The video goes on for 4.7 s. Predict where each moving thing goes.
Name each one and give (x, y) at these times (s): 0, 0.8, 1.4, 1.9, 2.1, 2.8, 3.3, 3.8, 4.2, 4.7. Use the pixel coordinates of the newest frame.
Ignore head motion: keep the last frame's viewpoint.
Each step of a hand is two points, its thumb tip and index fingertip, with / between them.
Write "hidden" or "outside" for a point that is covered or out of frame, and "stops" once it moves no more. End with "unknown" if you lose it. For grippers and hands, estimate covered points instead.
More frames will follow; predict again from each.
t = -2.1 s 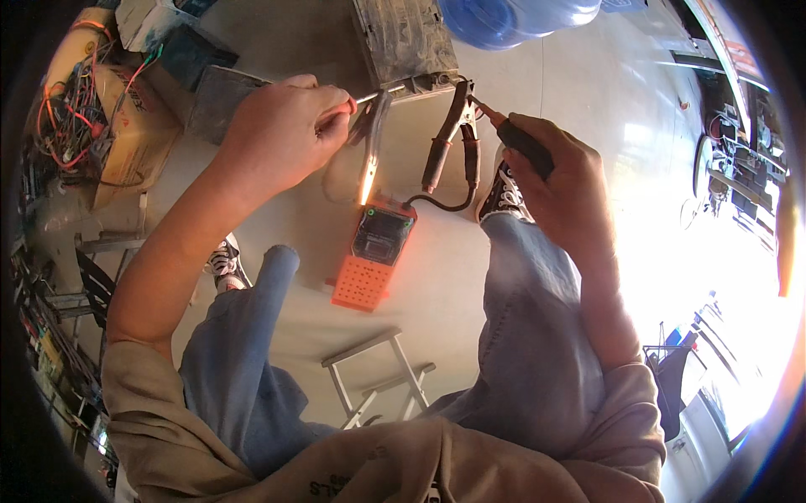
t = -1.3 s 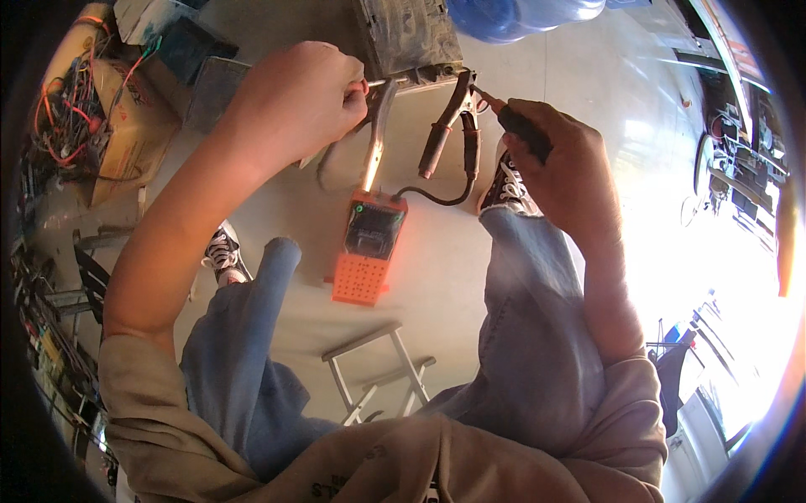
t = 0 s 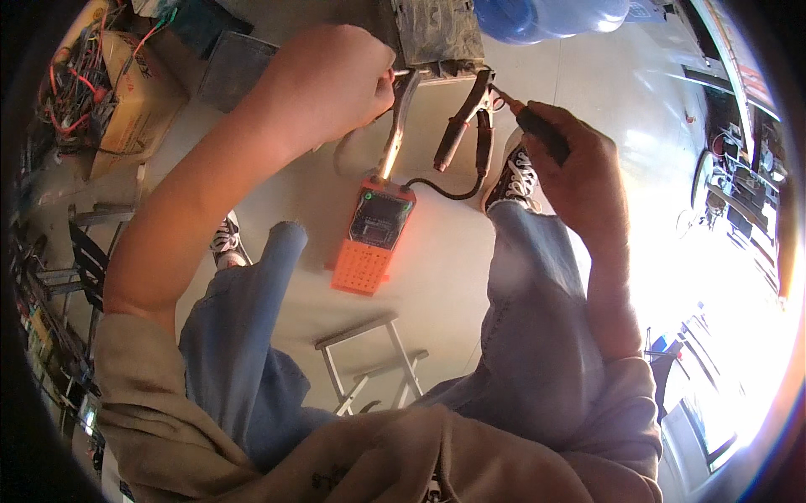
orange battery tester: (371, 239) (372, 238) (375, 239) (378, 240) (381, 239) (384, 243) (392, 240) (417, 241) (415, 242) (396, 248)
red-handled screwdriver: (392, 74) (396, 76) (401, 76) (406, 76) (416, 78) hidden hidden hidden hidden hidden
black and orange screwdriver: (529, 119) (532, 120) (527, 118) (531, 120) (537, 120) (540, 127) (516, 104) (506, 99) (512, 95) (542, 111)
dusty gray battery: (438, 33) (438, 33) (438, 33) (440, 31) (439, 29) (432, 27) (442, 25) (454, 12) (452, 12) (439, 16)
dark tester clamp: (470, 116) (474, 113) (473, 111) (478, 108) (483, 106) (486, 109) (482, 103) (483, 92) (487, 100) (488, 100)
worn metallic tester clamp: (399, 116) (404, 115) (407, 115) (415, 114) (421, 115) (434, 98) (433, 102) (424, 122) (422, 129) (423, 138)
left hand: (380, 81)/(369, 78) (383, 83)/(375, 81) (387, 80)/(375, 78) (392, 82)/(384, 78) (401, 87)/(395, 81) (404, 151)/(408, 122) (401, 148)/(401, 124) (393, 132)/(406, 106) (392, 120)/(404, 100) (408, 99)/(407, 87)
right hand: (530, 136)/(533, 108) (535, 139)/(535, 108) (531, 138)/(529, 104) (534, 138)/(529, 98) (540, 137)/(534, 97) (543, 148)/(536, 104) (529, 143)/(520, 108) (497, 143)/(500, 136) (517, 140)/(516, 117) (543, 121)/(539, 95)

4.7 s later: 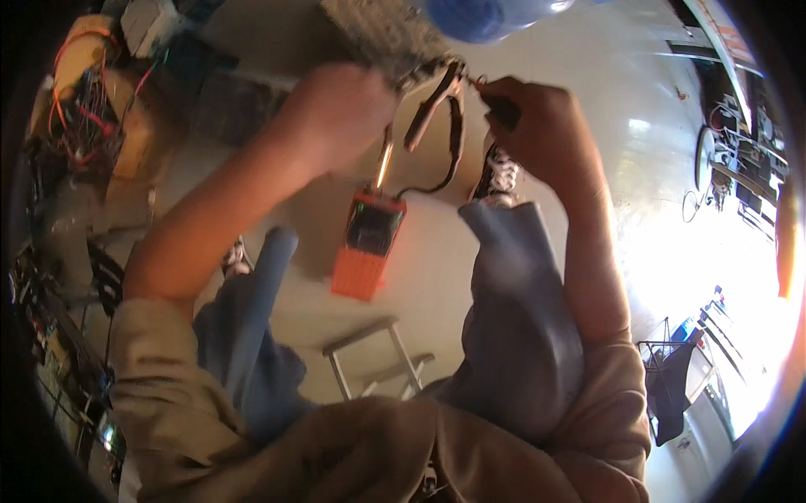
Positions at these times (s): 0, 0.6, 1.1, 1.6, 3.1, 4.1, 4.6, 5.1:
orange battery tester: (368, 246) (358, 261) (359, 265) (355, 264) (341, 252) (360, 256) (361, 258) (377, 233)
red-handled screwdriver: hidden hidden hidden hidden (305, 162) (348, 133) (351, 129) (359, 121)
black and orange screwdriver: (495, 103) (492, 82) (488, 82) (505, 110) (461, 75) (513, 164) (506, 154) (493, 64)
dusty gray battery: (384, 31) (374, 23) (367, 16) (382, 25) (371, 32) (382, 45) stops
dark tester clamp: (441, 101) (437, 102) (435, 98) (445, 105) (413, 67) (454, 150) (447, 150) (445, 101)
worn metallic tester clamp: (387, 145) (401, 137) (400, 140) (393, 138) (329, 179) (373, 154) (373, 152) (376, 146)
left hand: (368, 110)/(367, 100) (403, 88)/(393, 85) (405, 98)/(400, 97) (384, 108)/(375, 103) (296, 185)/(296, 162) (347, 146)/(344, 137) (350, 138)/(347, 131) (352, 133)/(349, 124)
right hand: (497, 112)/(491, 88) (494, 89)/(486, 71) (491, 92)/(487, 76) (507, 123)/(501, 94) (465, 97)/(460, 87) (517, 185)/(520, 154) (513, 174)/(514, 142) (498, 73)/(498, 57)

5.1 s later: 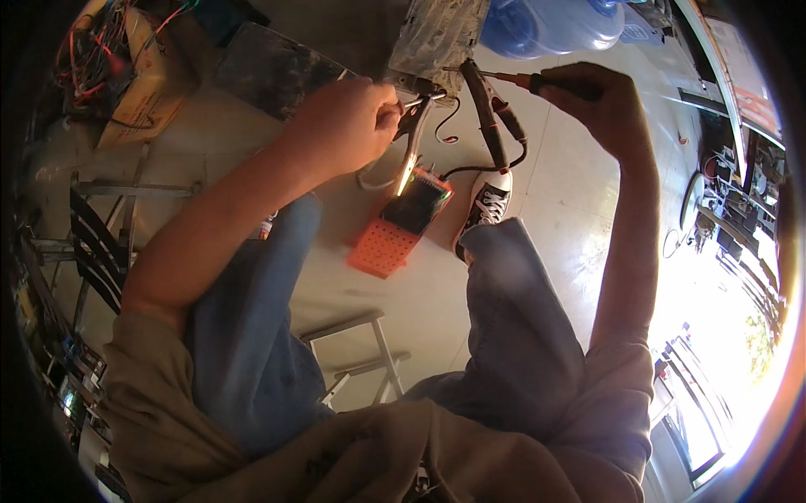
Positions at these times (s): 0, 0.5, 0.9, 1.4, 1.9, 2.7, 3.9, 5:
orange battery tester: (401, 223) (409, 207) (411, 211) (412, 213) (408, 213) (401, 282) (386, 386) (383, 342)
red-handled screwdriver: (401, 107) (396, 104) (395, 98) (398, 97) (375, 112) (328, 145) (364, 265) (287, 215)
black and orange screwdriver: (542, 83) (468, 53) (461, 50) (461, 53) (478, 60) (572, 248) outside (435, 486)
dark tester clamp: (489, 107) (450, 101) (450, 98) (449, 102) (454, 106) (471, 147) (412, 267) (337, 202)
worn metallic tester clamp: (413, 136) (406, 133) (402, 132) (404, 132) (409, 141) (354, 180) (332, 307) (276, 236)
left hand: (392, 117)/(389, 108) (382, 115)/(385, 104) (387, 106)/(385, 98) (388, 104)/(385, 97) (395, 116)/(388, 114) (328, 169)/(323, 134) (388, 348)/(386, 285) (329, 240)/(327, 226)
right hand: (545, 92)/(546, 78) (476, 60)/(479, 51) (472, 55)/(478, 45) (468, 59)/(474, 49) (477, 77)/(477, 62) (533, 192)/(544, 164) (406, 386)/(421, 350) (402, 376)/(418, 346)

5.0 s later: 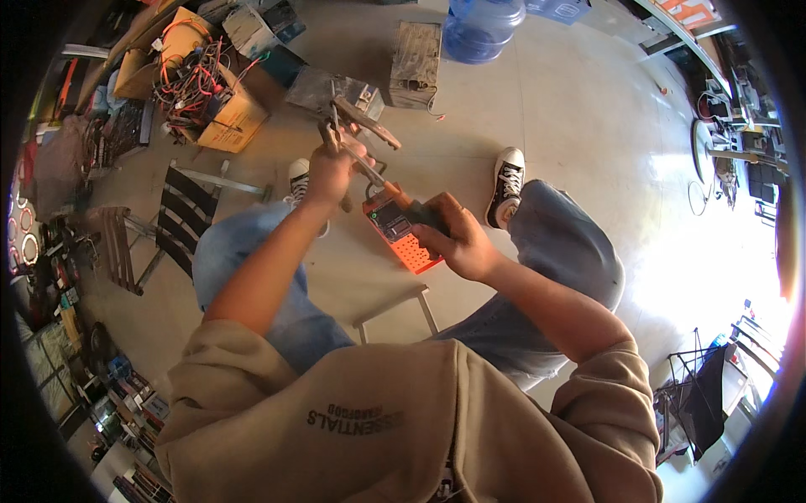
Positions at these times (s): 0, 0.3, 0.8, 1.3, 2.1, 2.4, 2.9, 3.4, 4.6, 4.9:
orange battery tester: (404, 231) (402, 228) (409, 241) (420, 236) (424, 242) (415, 249) (421, 259) (419, 255) (422, 244) (426, 243)
red-handled screwdriver: (338, 132) (358, 140) (415, 170) (450, 126) (415, 144) (408, 163) (399, 166) (408, 137) (474, 117) (474, 117)
black and orange screwdriver: (408, 205) (465, 155) (444, 138) (423, 121) stops
dark tester clamp: (363, 123) (380, 135) (431, 161) (454, 156) (435, 170) (430, 175) hidden hidden (405, 153) (414, 145)
worn metallic tester clamp: (331, 145) (351, 160) (394, 217) (371, 191) (401, 204) (401, 203) (412, 204) (423, 205) (387, 163) (387, 151)
left hand: (360, 143)/(360, 141) (375, 171)/(372, 165) (401, 230)/(405, 213) (402, 202)/(397, 183) (435, 213)/(419, 190) (433, 205)/(420, 203) (452, 233)/(437, 202) (453, 227)/(442, 197) (409, 159)/(407, 165) (407, 149)/(411, 162)
right hand: (413, 232)/(426, 217) (464, 175)/(477, 175) (427, 166)/(417, 151) (478, 125)/(462, 134) (445, 134)/(437, 152) (436, 154)/(448, 173) (367, 160)/(396, 167) (383, 130)/(408, 145) (405, 180)/(418, 167) (401, 183)/(415, 161)

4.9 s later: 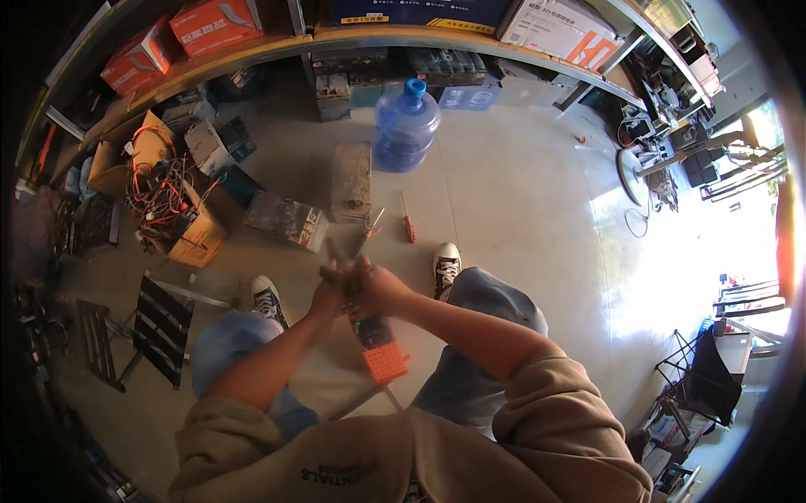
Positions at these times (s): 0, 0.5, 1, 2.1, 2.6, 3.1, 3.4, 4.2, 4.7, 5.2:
orange battery tester: (378, 342) (378, 342) (374, 343) (352, 305) (349, 300) (346, 294) stops
dark tester clamp: (355, 260) (350, 271) (371, 238) (384, 215) (377, 209) stops
worn metallic tester clamp: (334, 268) (322, 256) (314, 250) (326, 212) (320, 212) (324, 206) (324, 202) (330, 216) stops
left hand: (350, 265)/(355, 275) (331, 258)/(347, 272) (334, 260)/(321, 272) (328, 221)/(325, 217) (319, 216)/(322, 216) (317, 210)/(320, 210) (316, 205)/(317, 204) (317, 218)/(318, 208) stops
right hand: (348, 295)/(358, 274) (353, 287)/(356, 262) (377, 256)/(381, 244) (390, 207)/(388, 207) (381, 201)/(383, 199) (379, 200)/(380, 200) (378, 198)/(378, 197) (377, 196)/(377, 196) (377, 199)/(380, 198) (379, 202)/(381, 202)

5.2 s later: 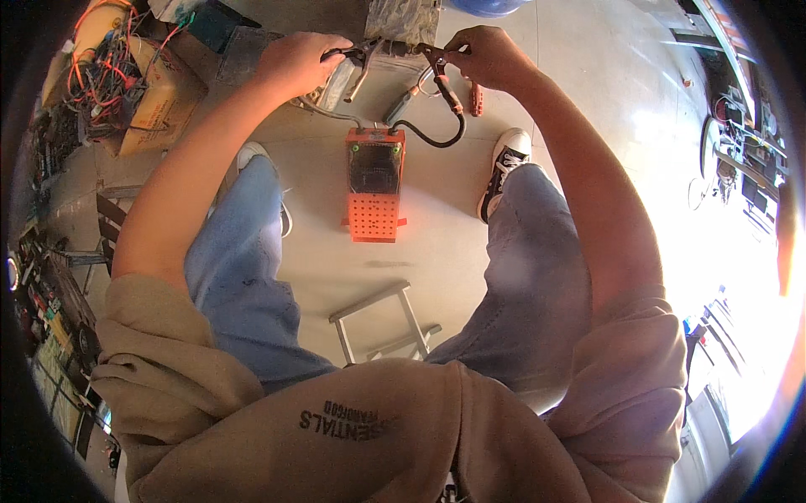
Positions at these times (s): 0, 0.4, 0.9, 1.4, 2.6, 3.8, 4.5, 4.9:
orange battery tester: (375, 185) (374, 185) (376, 185) (365, 222) (372, 281) (398, 281) stops
dark tester clamp: (440, 65) (438, 65) (442, 64) (441, 68) (383, 134) (392, 111) (393, 121) (388, 114)
worn metallic tester clamp: (360, 60) (366, 60) (364, 66) (364, 67) (364, 134) (372, 159) (371, 150) (370, 151)
left hand: (338, 56)/(343, 43) (344, 58)/(348, 44) (349, 64)/(352, 55) (350, 93)/(339, 84) (377, 168)/(371, 166) (391, 185)/(395, 201) (389, 179)/(392, 190) (391, 180)/(391, 187)
right hand: (447, 54)/(449, 54) (444, 51)/(448, 49) (440, 53)/(456, 57) (455, 73)/(464, 61) (385, 170)/(400, 142) (394, 143)/(418, 120) (400, 147)/(426, 135) (400, 153)/(426, 128)

